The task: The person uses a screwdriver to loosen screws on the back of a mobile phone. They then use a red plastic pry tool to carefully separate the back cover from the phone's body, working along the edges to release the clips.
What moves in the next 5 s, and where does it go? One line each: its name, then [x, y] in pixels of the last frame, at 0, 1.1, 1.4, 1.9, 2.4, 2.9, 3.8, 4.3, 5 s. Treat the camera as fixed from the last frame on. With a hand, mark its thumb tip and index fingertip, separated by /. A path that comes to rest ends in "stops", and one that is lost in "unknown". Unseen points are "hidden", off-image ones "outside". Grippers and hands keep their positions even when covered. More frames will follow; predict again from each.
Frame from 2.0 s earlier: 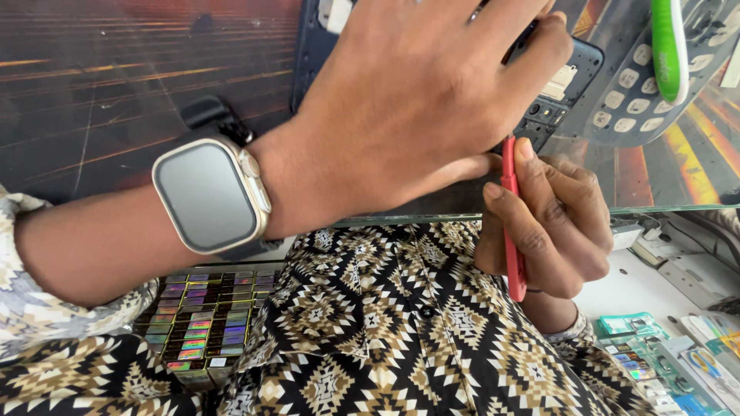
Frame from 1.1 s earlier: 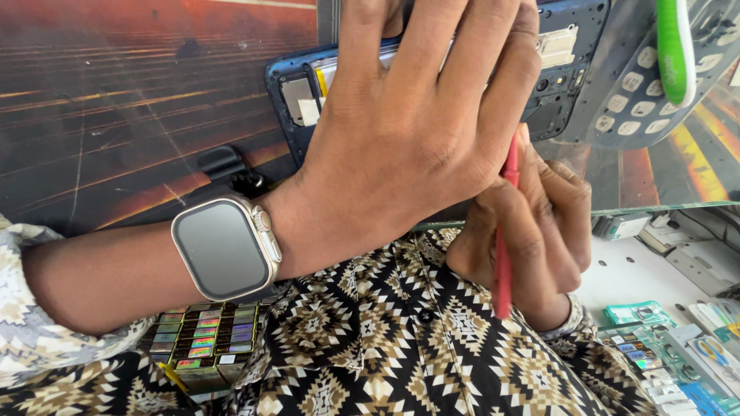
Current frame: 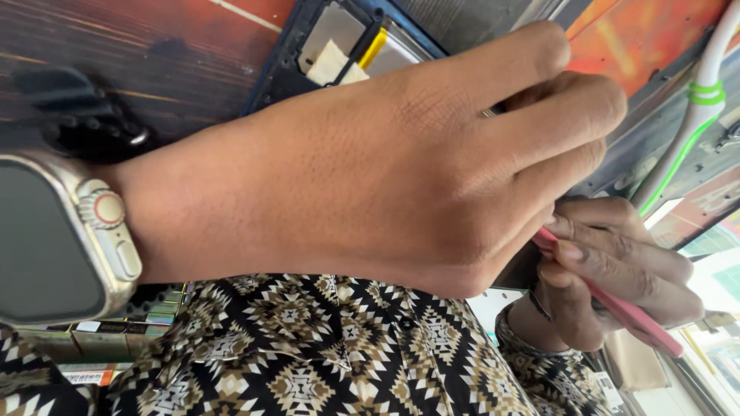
blue phone with back cover off: [405, 121] [397, 125] [400, 130] [415, 139] [412, 143] [409, 154] [407, 158] [407, 155] [407, 151]
red-handled pry blade: [604, 291] [583, 301] [570, 293] [532, 313] [463, 290] [459, 284] [465, 276] [462, 296] [461, 291]
left hand: [438, 160]/[446, 124] [462, 179]/[464, 140] [400, 232]/[486, 163] [497, 182]/[499, 154] [396, 220]/[474, 175] [401, 232]/[466, 187] [410, 221]/[477, 183] [412, 223]/[479, 182] [409, 223]/[483, 174]
right hand: [565, 257]/[582, 244] [558, 259]/[582, 245] [538, 267]/[563, 248] [507, 274]/[527, 267] [449, 243]/[447, 255] [444, 241]/[441, 247] [467, 235]/[457, 239] [454, 246]/[449, 257] [448, 243]/[445, 251]

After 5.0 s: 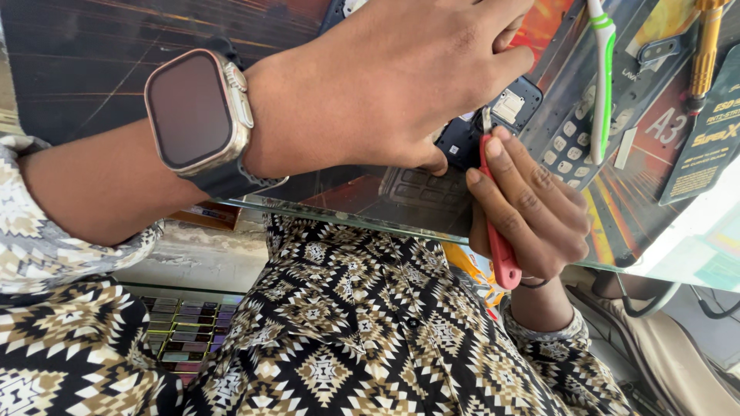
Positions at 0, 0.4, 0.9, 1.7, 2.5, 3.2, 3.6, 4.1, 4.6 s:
red-handled pry blade: [496, 203] [494, 201] [495, 203] [499, 200] [493, 206] [566, 216] [624, 193] [636, 223] [611, 207]
left hand: [439, 152]/[492, 65] [440, 150]/[490, 68] [436, 154]/[491, 68] [443, 158]/[495, 68] [444, 154]/[487, 70] [470, 128]/[483, 101] [464, 87]/[477, 82] [461, 92]/[501, 40] [476, 102]/[500, 53]
right hand: [475, 167]/[474, 166] [472, 165]/[476, 165] [472, 164]/[476, 165] [482, 163]/[481, 163] [473, 170]/[473, 171] [543, 188]/[541, 174] [625, 209]/[636, 186] [649, 217]/[639, 179] [596, 192]/[617, 167]

